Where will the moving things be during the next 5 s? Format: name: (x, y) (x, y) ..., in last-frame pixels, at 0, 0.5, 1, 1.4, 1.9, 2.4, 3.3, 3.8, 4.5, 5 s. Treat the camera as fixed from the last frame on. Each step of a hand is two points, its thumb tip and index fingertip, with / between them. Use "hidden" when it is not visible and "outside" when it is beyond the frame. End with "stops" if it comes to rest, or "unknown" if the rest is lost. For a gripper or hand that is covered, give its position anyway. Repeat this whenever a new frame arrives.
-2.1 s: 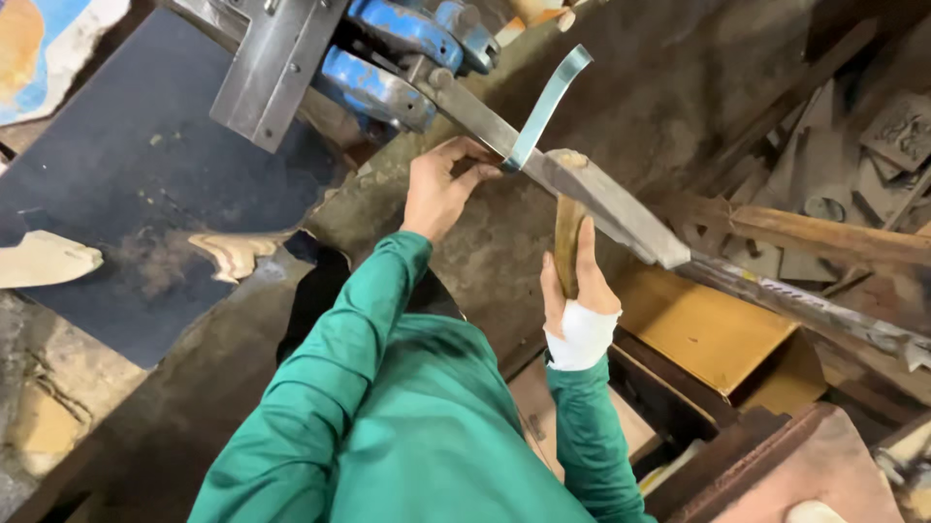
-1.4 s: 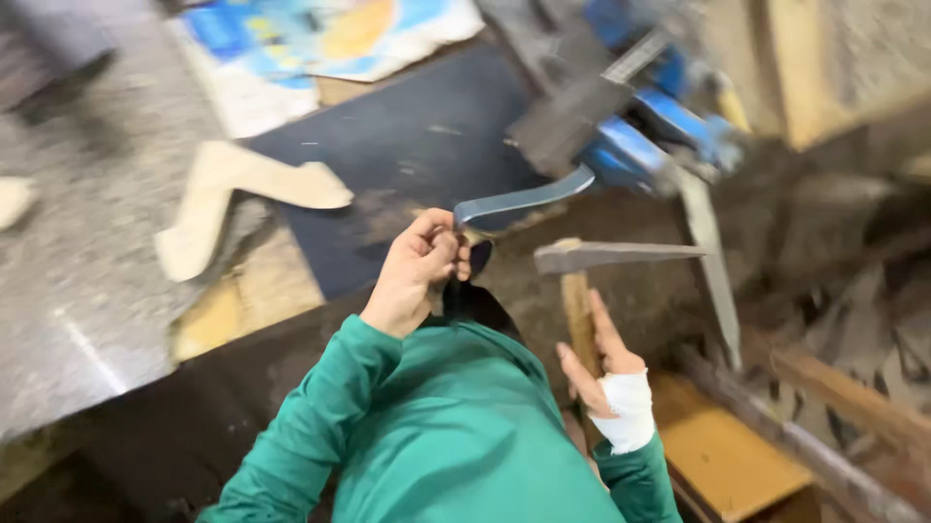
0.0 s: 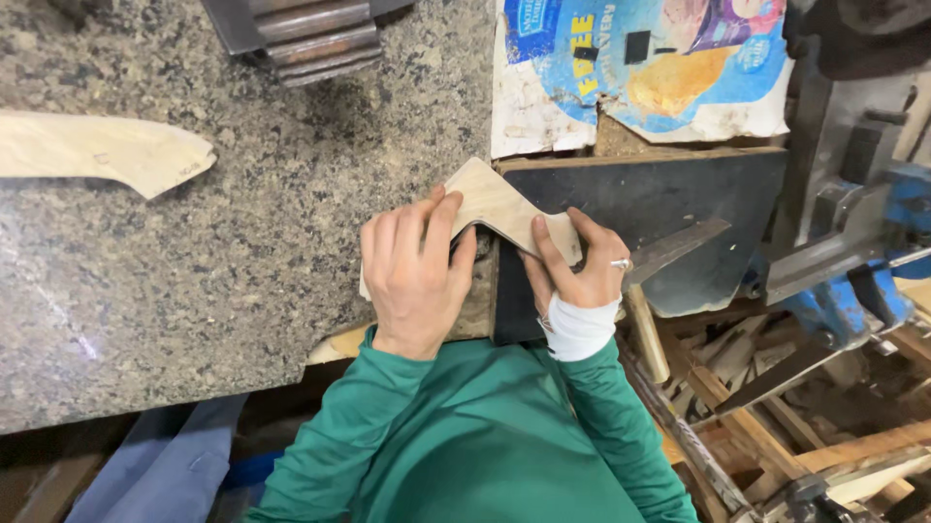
bent steel strip: (477, 224) (481, 225) (488, 223) (493, 221) (496, 223) (485, 223) (469, 227) (489, 241) (720, 365) (924, 398)
wooden-handled hammer: (639, 308) (639, 308) (639, 308) (639, 308) (639, 308) (639, 308) (639, 308) (639, 308) (660, 303) (644, 303)
V-shaped plywood template: (480, 195) (481, 195) (487, 192) (490, 189) (495, 189) (481, 188) (471, 193) (488, 204) (532, 240) (532, 240)
left hand: (465, 229)/(454, 194) (469, 228)/(460, 195) (472, 226)/(464, 195) (477, 225)/(470, 194) (481, 230)/(479, 191) (469, 230)/(467, 201) (455, 237)/(445, 195) (468, 250)/(462, 240) (709, 400)/(715, 341) (887, 449)/(899, 398)
right hand: (529, 256)/(535, 221) (531, 260)/(541, 222) (549, 267)/(591, 205) (568, 262)/(608, 206) (571, 272)/(583, 220) (572, 270)/(572, 226) (514, 253)/(507, 229) (527, 267)/(525, 247) (679, 340)/(734, 316) (683, 390)/(693, 333)

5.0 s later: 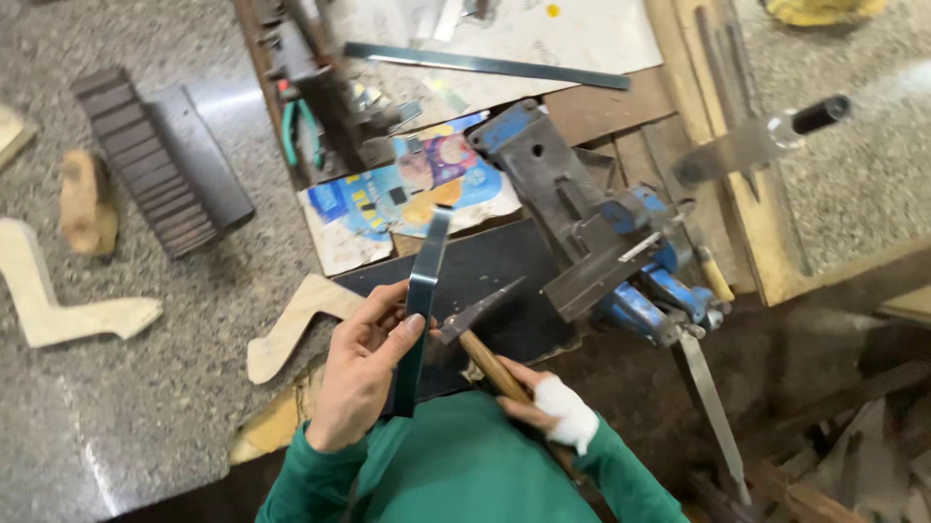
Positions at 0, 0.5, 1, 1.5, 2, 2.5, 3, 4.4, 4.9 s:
bent steel strip: (422, 286) (700, 387) (708, 369) (709, 368) (709, 365) (721, 357) (365, 333) (297, 324) (299, 323)
wooden-handled hammer: (479, 353) (697, 432) (740, 430) (735, 410) (733, 421) (712, 439) (504, 383) (495, 352) (495, 352)
V-shaped plywood template: (314, 295) (314, 295) (314, 295) (314, 295) (314, 295) (314, 295) (314, 295) (292, 304) (295, 302)
left hand: (419, 325)/(423, 295) (675, 404)/(675, 391) (709, 380)/(693, 373) (714, 379)/(698, 376) (706, 375)/(690, 370) (712, 381)/(714, 353) (367, 372)/(357, 328) (277, 341)/(269, 336) (279, 341)/(273, 336)
right hand: (501, 405)/(496, 355) (681, 464)/(690, 433) (744, 458)/(783, 435) (746, 441)/(788, 412) (739, 443)/(786, 425) (705, 463)/(753, 438) (511, 429)/(514, 371) (381, 342)/(370, 312) (380, 339)/(375, 314)

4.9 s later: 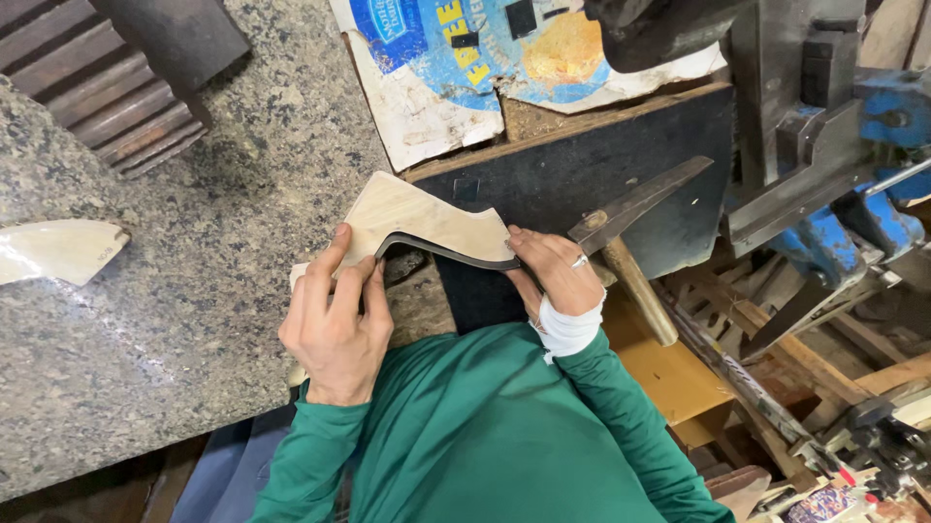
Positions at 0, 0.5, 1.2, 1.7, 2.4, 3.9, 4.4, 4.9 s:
bent steel strip: (400, 238) (406, 236) (449, 292) (775, 375) (803, 100) (845, 93) (833, 388) (367, 328)
V-shaped plywood template: (390, 205) (396, 201) (370, 188) stops
steel lever handle of bending machine: (788, 317) (788, 317) (788, 317) (788, 317) (739, 297) (747, 299) (772, 327) (772, 327)
left hand: (376, 266)/(370, 262) (377, 262)/(370, 257) (418, 307)/(415, 295) (697, 387)/(774, 380) (810, 113)/(852, 79) (845, 87)/(881, 70) outside (310, 329)/(352, 326)
right hand: (509, 263)/(517, 239) (512, 266)/(513, 242) (569, 351)/(580, 354) (811, 382)/(874, 371) (758, 371)/(776, 363) (755, 354)/(769, 351) (855, 364)/(896, 354) (471, 330)/(479, 301)

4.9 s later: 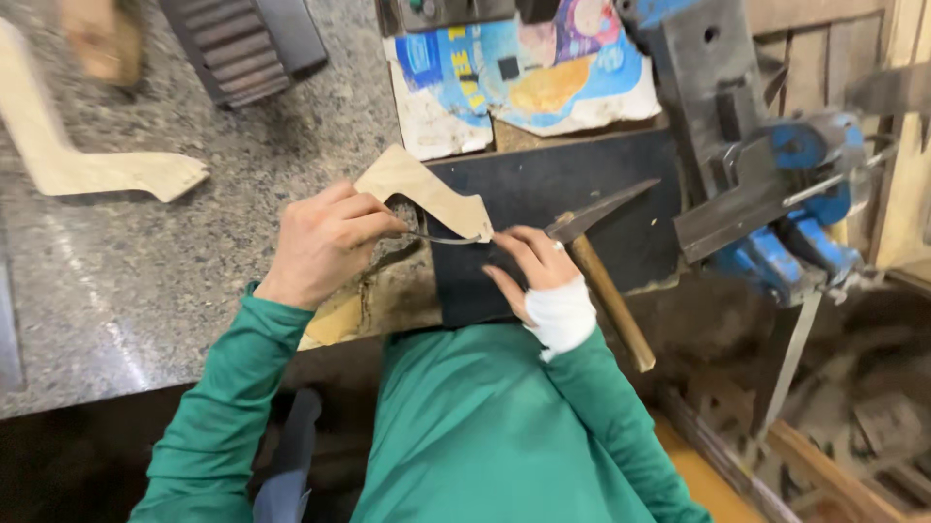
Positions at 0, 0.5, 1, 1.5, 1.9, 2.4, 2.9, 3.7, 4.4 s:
bent steel strip: (412, 234) (426, 216) (429, 209) (426, 205) (403, 182) (407, 176) (405, 177) (404, 179) (749, 194)
left hand: (371, 229)/(402, 227) (394, 214)/(411, 208) (403, 208)/(412, 199) (399, 193)/(417, 182) (390, 172)/(384, 153) (394, 169)/(387, 162) (393, 169)/(384, 162) (396, 175)/(387, 168) (704, 289)/(718, 238)
right hand: (488, 267)/(496, 234) (482, 246)/(480, 208) (480, 237)/(481, 202) (483, 240)/(481, 207) (482, 237)/(484, 207) (483, 238)/(484, 207) (487, 240)/(488, 207) (487, 253)/(484, 232) (667, 334)/(713, 316)

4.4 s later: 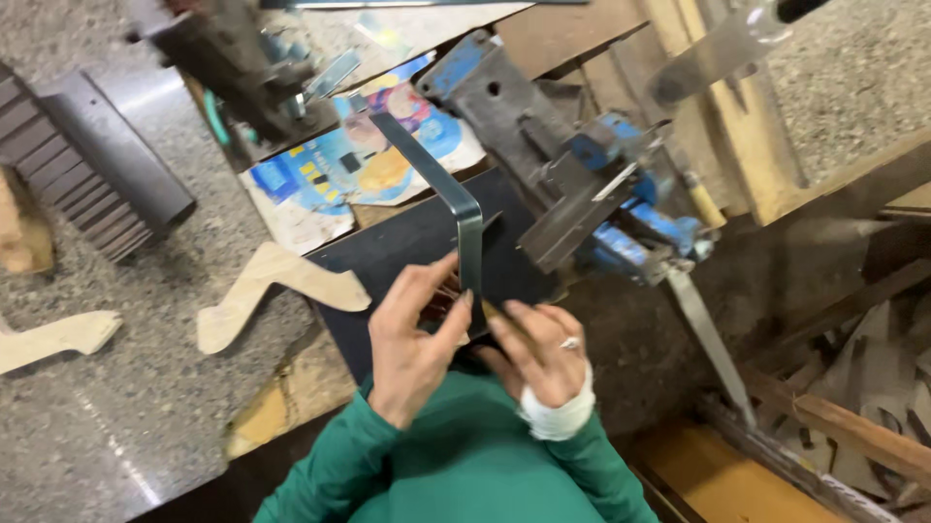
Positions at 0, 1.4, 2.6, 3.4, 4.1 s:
bent steel strip: (467, 214) (518, 148) (570, 115) (257, 293) (268, 283)
steel lever handle of bending machine: (708, 338) (664, 337) (691, 308) (687, 338) (687, 338)
left hand: (468, 299)/(456, 255) (508, 149)/(531, 112) (550, 221)/(546, 179) (149, 371)/(107, 344) (236, 307)/(230, 292)
right hand: (486, 346)/(499, 320) (716, 388)/(742, 383) (709, 321)/(721, 301) (349, 344)/(351, 340) (361, 314)/(357, 285)

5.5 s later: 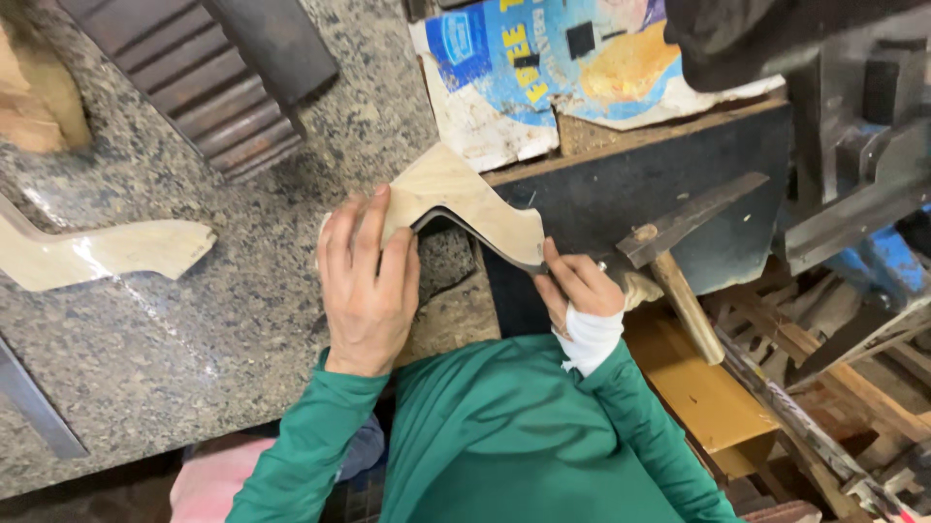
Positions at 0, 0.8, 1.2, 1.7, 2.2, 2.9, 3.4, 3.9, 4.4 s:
left hand: (408, 237)/(402, 222) (423, 219)/(395, 189) (428, 222)/(405, 193) (428, 218)/(406, 191) (430, 217)/(407, 188) (421, 214)/(391, 180) (420, 214)/(410, 168) (440, 220)/(438, 177) (440, 224)/(434, 179)
right hand: (540, 277)/(545, 243) (536, 282)/(542, 251) (537, 278)/(546, 251) (547, 282)/(546, 246) (532, 277)/(549, 243) (528, 273)/(540, 248) (526, 272)/(537, 247) (541, 277)/(556, 250) (517, 271)/(544, 227)

